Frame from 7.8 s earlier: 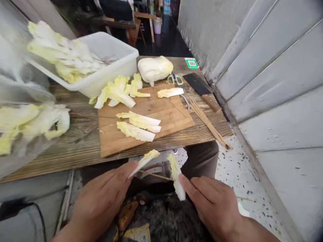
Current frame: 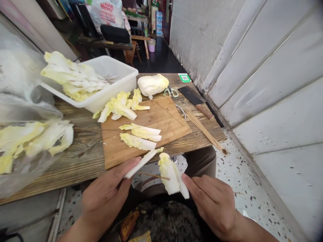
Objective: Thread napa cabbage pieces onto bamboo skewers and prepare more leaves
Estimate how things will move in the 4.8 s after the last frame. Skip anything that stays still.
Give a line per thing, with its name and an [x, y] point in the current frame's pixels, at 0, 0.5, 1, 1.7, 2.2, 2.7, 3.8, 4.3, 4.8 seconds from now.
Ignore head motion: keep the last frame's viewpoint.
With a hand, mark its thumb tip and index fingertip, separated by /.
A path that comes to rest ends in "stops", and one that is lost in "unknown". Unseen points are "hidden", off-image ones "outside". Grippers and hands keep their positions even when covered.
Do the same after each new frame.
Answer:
bamboo skewer: [183, 182] [186, 179] [191, 177] [195, 179] [195, 181] [194, 181] [191, 196] [191, 197] [186, 197]
narrow napa cabbage leaf: [180, 179] [182, 175] [186, 174] [186, 175] [187, 177] [186, 177] [179, 193] [178, 194] [174, 196]
yellow-tipped napa cabbage leaf: [169, 174] [171, 170] [175, 170] [176, 171] [178, 172] [176, 173] [169, 190] [167, 191] [164, 194]
small pale napa cabbage leaf: [143, 162] [147, 162] [151, 162] [152, 162] [152, 163] [150, 167] [147, 184] [148, 185] [150, 187]
left hand: [127, 171]/[140, 156] [134, 170]/[142, 159] [139, 173]/[145, 161] [131, 186]/[147, 169] [133, 184]/[150, 168] [133, 192]/[149, 175] [133, 223]/[147, 200] unknown
right hand: [193, 192]/[183, 176] [194, 188]/[185, 173] [198, 187]/[188, 173] [200, 186]/[189, 174] [200, 185]/[190, 175] [197, 186]/[188, 175] [196, 206]/[182, 192] [195, 210]/[181, 194] [189, 208]/[177, 195]

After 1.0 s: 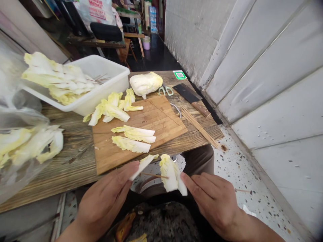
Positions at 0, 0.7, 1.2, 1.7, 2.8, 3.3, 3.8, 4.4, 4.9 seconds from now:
bamboo skewer: [184, 180] [189, 182] [189, 184] [187, 184] [184, 201] [184, 202] [180, 201] [174, 190] [164, 159]
narrow napa cabbage leaf: [179, 177] [179, 179] [180, 180] [179, 180] [172, 198] [170, 199] [167, 201] [169, 188] [158, 173]
yellow-tipped napa cabbage leaf: [168, 173] [169, 174] [170, 175] [169, 177] [161, 195] [159, 196] [156, 199] [159, 184] [150, 166]
small pale napa cabbage leaf: [143, 165] [144, 166] [145, 166] [145, 170] [139, 188] [141, 190] [142, 191] [147, 187] [143, 164]
left hand: [129, 179]/[136, 166] [121, 193]/[137, 174] [125, 190]/[141, 173] [125, 198]/[141, 179] [122, 232]/[138, 206] unknown
right hand: [192, 190]/[182, 176] [193, 189]/[183, 177] [194, 188]/[184, 177] [191, 190]/[181, 178] [189, 211]/[176, 196] [188, 216]/[174, 198] [182, 213]/[170, 200] [180, 195]/[168, 184] [173, 169]/[176, 172]

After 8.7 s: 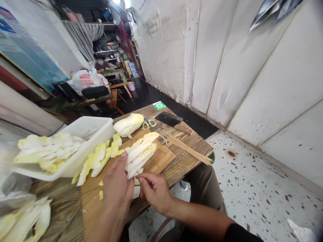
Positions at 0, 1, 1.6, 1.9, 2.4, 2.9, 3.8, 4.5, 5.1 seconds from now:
bamboo skewer: [134, 169] [140, 166] [143, 162] [145, 160] [147, 161] [147, 162] [144, 165] [144, 168] [154, 164]
narrow napa cabbage leaf: [142, 160] [150, 156] [152, 152] [155, 151] [160, 154] [156, 153] [151, 157] [147, 157] [134, 183]
yellow-tipped napa cabbage leaf: [140, 153] [148, 148] [150, 145] [152, 144] [156, 147] [152, 146] [149, 149] [147, 149] [131, 173]
small pale napa cabbage leaf: [136, 147] [144, 144] [145, 142] [147, 142] [150, 144] [147, 144] [145, 144] [144, 144] [129, 163]
left hand: [127, 153]/[131, 152] [138, 151]/[139, 154] [140, 153]/[144, 152] [143, 153]/[147, 152] [148, 154]/[151, 156] [149, 151]/[148, 152] unknown
right hand: [140, 180]/[135, 191] [146, 174]/[137, 173] [148, 167]/[140, 168] [149, 167]/[142, 169] [152, 168]/[146, 172] [151, 169]/[145, 170] [151, 172]/[145, 171] [148, 173]/[141, 175] [155, 167]/[151, 171]

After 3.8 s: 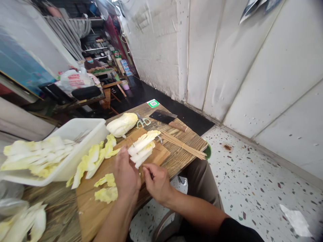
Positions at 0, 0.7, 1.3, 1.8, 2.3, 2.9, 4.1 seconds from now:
bamboo skewer: [138, 163] [138, 166] [146, 162] [138, 171] [120, 204] [134, 217] [152, 199]
narrow napa cabbage leaf: [145, 155] [141, 156] [126, 182] [126, 189] [102, 240] [116, 234] [153, 183]
yellow-tipped napa cabbage leaf: [142, 148] [140, 148] [123, 172] [118, 182] [96, 219] hidden [144, 177]
small pale napa cabbage leaf: [138, 143] [136, 143] [121, 162] [116, 171] [92, 208] hidden [138, 170]
right hand: [145, 170]/[139, 169] [141, 171]/[135, 173] [147, 165]/[144, 169] [135, 185]/[136, 180] [107, 234]/[125, 214] outside/[143, 222] [157, 206]/[158, 201]

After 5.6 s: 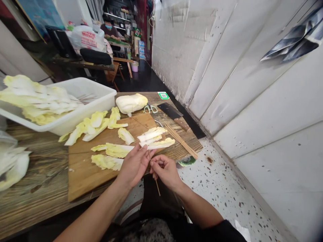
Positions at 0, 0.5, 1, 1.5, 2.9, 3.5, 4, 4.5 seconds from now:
bamboo skewer: [153, 168] [149, 164] [149, 166] [148, 154] [149, 149] outside [118, 240] outside
narrow napa cabbage leaf: [160, 145] [159, 148] [151, 151] hidden [139, 144] [112, 233] [119, 228] [125, 239]
yellow-tipped napa cabbage leaf: [151, 140] [150, 139] [144, 141] [140, 141] [130, 140] [101, 219] [92, 230] [97, 229]
small pale napa cabbage leaf: [151, 134] [151, 132] [144, 135] hidden [129, 123] stops
left hand: [149, 146]/[146, 143] [150, 148]/[145, 153] [148, 149]/[143, 153] [148, 149]/[149, 149] [124, 170]/[119, 151] outside outside/[126, 234] outside/[113, 227]
right hand: [148, 163]/[151, 164] [148, 158]/[146, 162] [143, 146]/[151, 148] [140, 149]/[145, 145] [151, 150]/[151, 156] outside outside outside

